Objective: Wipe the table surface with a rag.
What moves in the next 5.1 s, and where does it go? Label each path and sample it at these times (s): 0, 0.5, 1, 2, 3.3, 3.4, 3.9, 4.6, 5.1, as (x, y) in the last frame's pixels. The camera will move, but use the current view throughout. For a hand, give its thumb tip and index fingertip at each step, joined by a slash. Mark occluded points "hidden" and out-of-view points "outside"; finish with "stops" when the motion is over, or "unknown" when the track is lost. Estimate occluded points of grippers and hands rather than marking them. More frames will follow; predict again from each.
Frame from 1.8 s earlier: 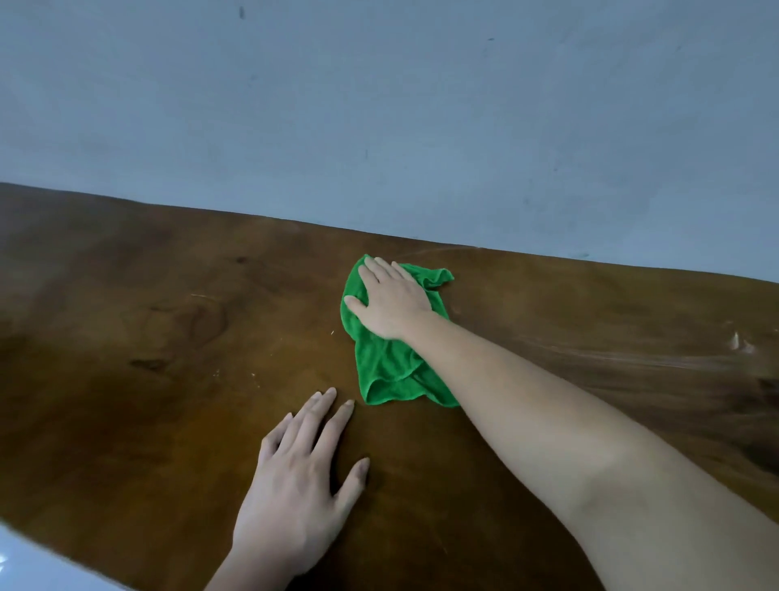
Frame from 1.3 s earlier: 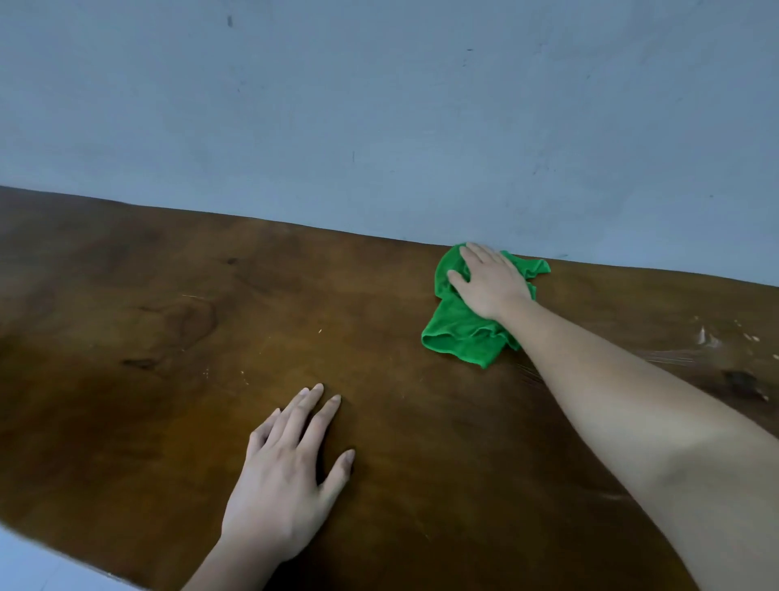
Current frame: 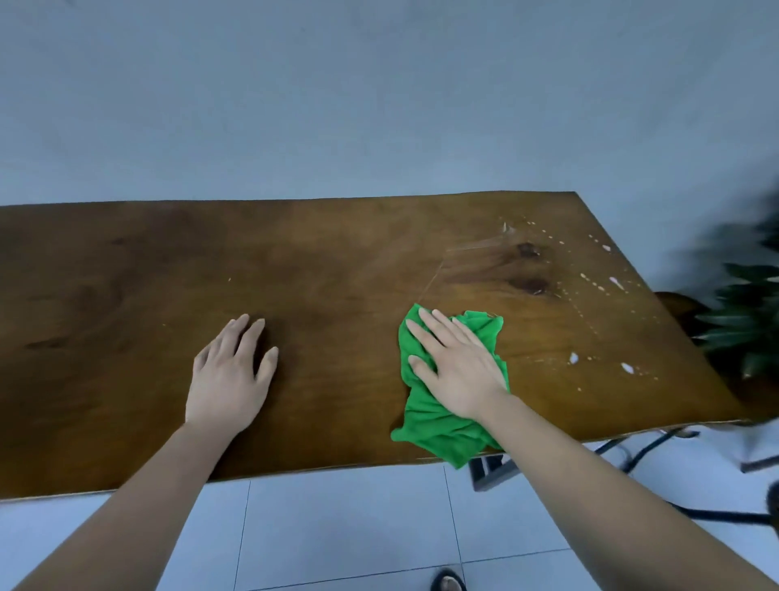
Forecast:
green rag: (448, 385) (480, 383) (611, 379) (507, 402) (502, 379) (505, 359) (579, 252) (446, 315) (547, 233)
left hand: (275, 344)/(261, 319) (387, 351)/(368, 321) (446, 352)/(417, 328) (441, 351)/(420, 328) (434, 352)/(414, 327) (437, 352)/(414, 328) stops
right hand: (412, 353)/(413, 317) (447, 344)/(448, 310) (574, 349)/(558, 313) (476, 402)/(453, 359) (458, 369)/(428, 339) (464, 339)/(436, 311) (559, 225)/(555, 207) (412, 305)/(385, 287) (528, 207)/(520, 191)

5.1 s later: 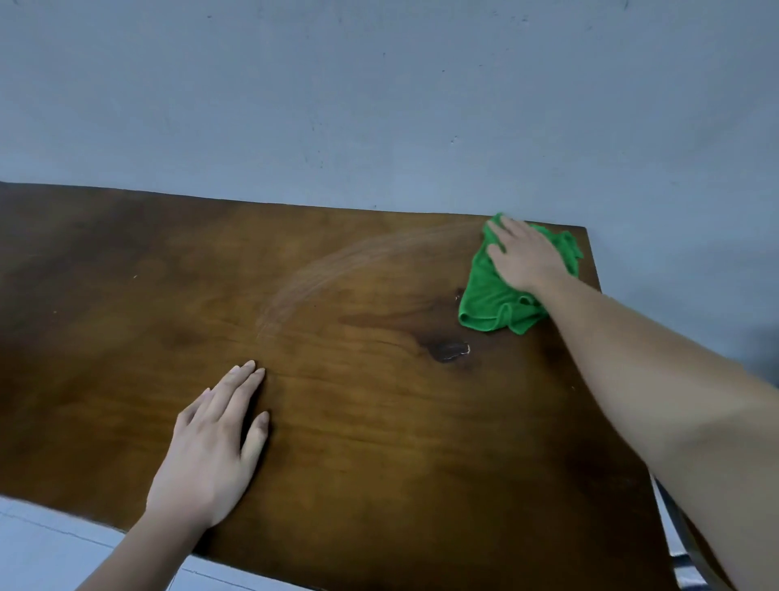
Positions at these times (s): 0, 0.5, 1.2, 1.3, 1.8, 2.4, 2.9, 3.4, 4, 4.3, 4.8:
green rag: (516, 278) (452, 304) (372, 291) (419, 276) (530, 310) (533, 312) (495, 186) (438, 378) (406, 350) (294, 330) (449, 260)
right hand: (488, 241)/(492, 219) (403, 276)/(406, 249) (334, 260)/(332, 235) (385, 246)/(386, 222) (501, 267)/(502, 255) (529, 277)/(544, 282) (507, 101)/(511, 95) (407, 440)/(431, 445) (352, 332)/(382, 292) (244, 331)/(255, 295) (414, 242)/(427, 220)

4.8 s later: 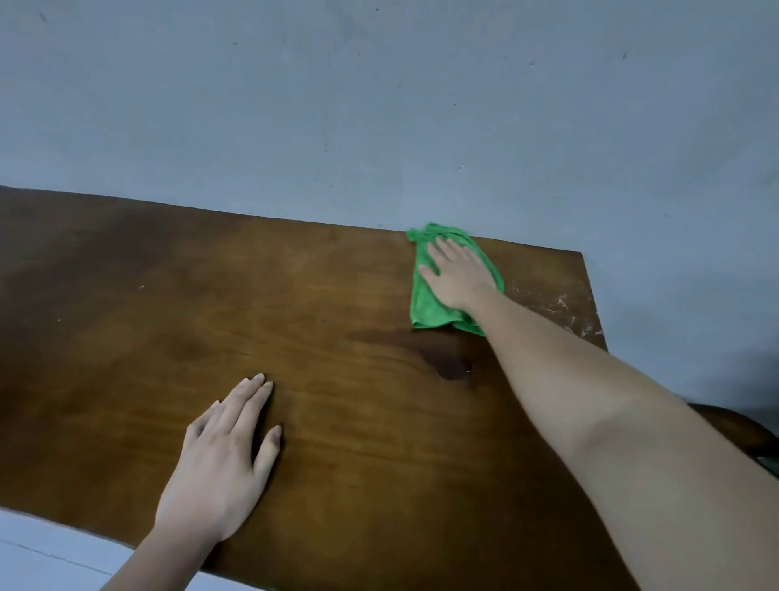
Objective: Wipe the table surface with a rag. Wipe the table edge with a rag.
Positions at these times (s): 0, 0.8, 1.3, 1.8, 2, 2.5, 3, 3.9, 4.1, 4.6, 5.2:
green rag: (453, 280) (544, 419) (452, 535) (601, 561) outside (589, 530) (552, 335) (585, 418) (585, 416) (550, 306) (574, 412)
left hand: (275, 423)/(270, 381) (274, 424)/(267, 382) (273, 428)/(265, 386) (277, 432)/(268, 390) (282, 443)/(280, 402) (484, 399)/(472, 360) (502, 362)/(487, 327) (502, 362)/(489, 329) (501, 361)/(489, 329) (503, 362)/(488, 326) (507, 369)/(490, 333)
right hand: (420, 262)/(432, 241) (499, 385)/(538, 354) (406, 542)/(424, 471) (603, 499)/(642, 466) (618, 572)/(658, 526) (602, 450)/(641, 419) (568, 290)/(597, 276) (581, 365)/(612, 338) (580, 358)/(611, 332) (569, 264)/(595, 258) (594, 357)/(617, 348)

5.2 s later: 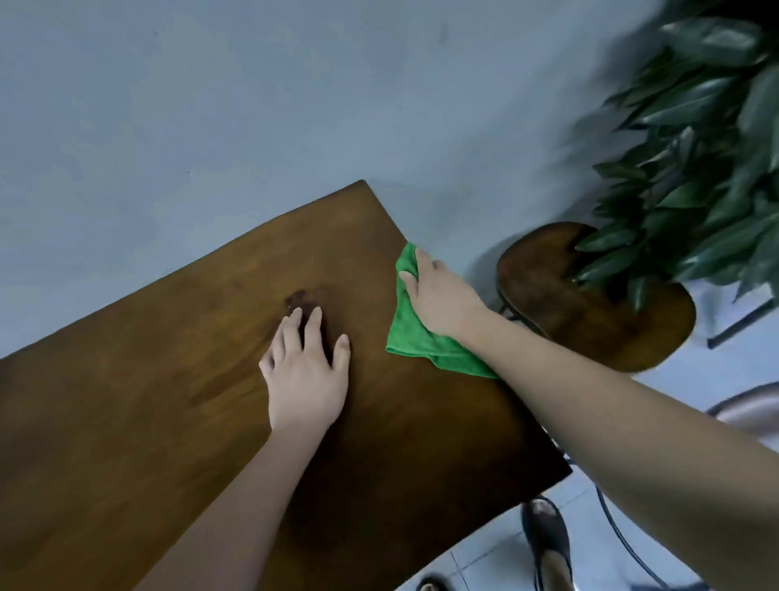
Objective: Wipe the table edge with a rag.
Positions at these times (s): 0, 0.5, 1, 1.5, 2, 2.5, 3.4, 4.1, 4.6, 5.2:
green rag: (424, 319) (510, 451) (501, 496) outside outside (520, 481) outside (459, 529) outside outside
left hand: (340, 331)/(315, 307) (377, 408)/(372, 356) (289, 573)/(311, 499) (277, 584)/(301, 509) (275, 584)/(301, 507) (277, 580)/(301, 507) (276, 582)/(302, 506) (282, 573)/(304, 501) outside/(269, 537) outside
right hand: (407, 267)/(424, 246) (508, 391)/(510, 367) (520, 479)/(569, 449) outside outside (505, 462)/(580, 481) outside (435, 516)/(514, 526) outside outside

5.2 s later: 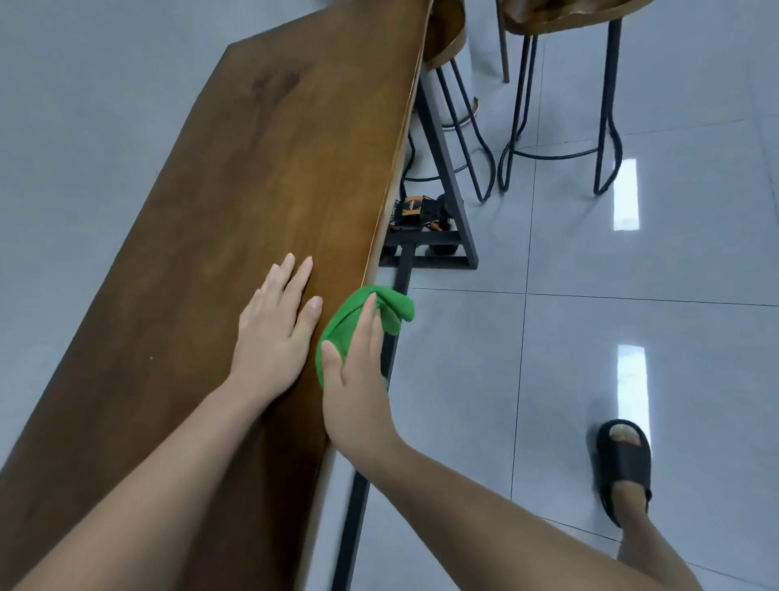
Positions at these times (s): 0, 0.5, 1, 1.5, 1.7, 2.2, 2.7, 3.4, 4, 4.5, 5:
green rag: (359, 331) (341, 411) (389, 209) (367, 293) (337, 434) (313, 512) (372, 264) outside outside outside outside
left hand: (316, 292)/(307, 257) (311, 338)/(300, 297) (306, 337)/(298, 297) (307, 337)/(299, 295) (306, 340)/(299, 297) (306, 339)/(299, 297) (307, 338)/(300, 296) outside/(198, 555) outside outside outside
right hand: (328, 335)/(373, 287) (306, 417)/(358, 361) (367, 207)/(409, 170) (344, 295)/(386, 252) (300, 443)/(352, 388) (280, 515)/(336, 452) (351, 256)/(395, 225) outside/(308, 568) outside outside outside

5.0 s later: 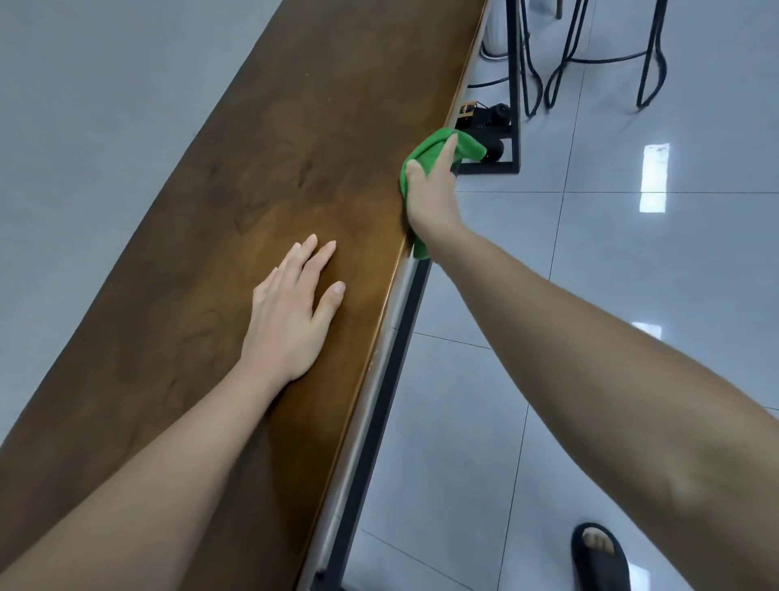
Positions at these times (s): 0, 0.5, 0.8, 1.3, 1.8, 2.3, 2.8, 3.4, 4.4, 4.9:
green rag: (436, 168) (325, 516) (364, 383) (420, 221) (347, 451) outside (322, 527) (317, 533) outside outside
left hand: (339, 275)/(328, 239) (338, 282)/(328, 243) (336, 278)/(328, 241) (338, 279)/(330, 243) (309, 369)/(304, 320) outside/(183, 574) outside/(184, 573) outside/(183, 572) outside/(182, 581) outside
right hand: (418, 160)/(460, 132) (290, 517)/(347, 469) (332, 388)/(387, 340) (397, 209)/(445, 183) (308, 458)/(363, 399) outside (284, 529)/(353, 472) (279, 545)/(348, 484) outside outside

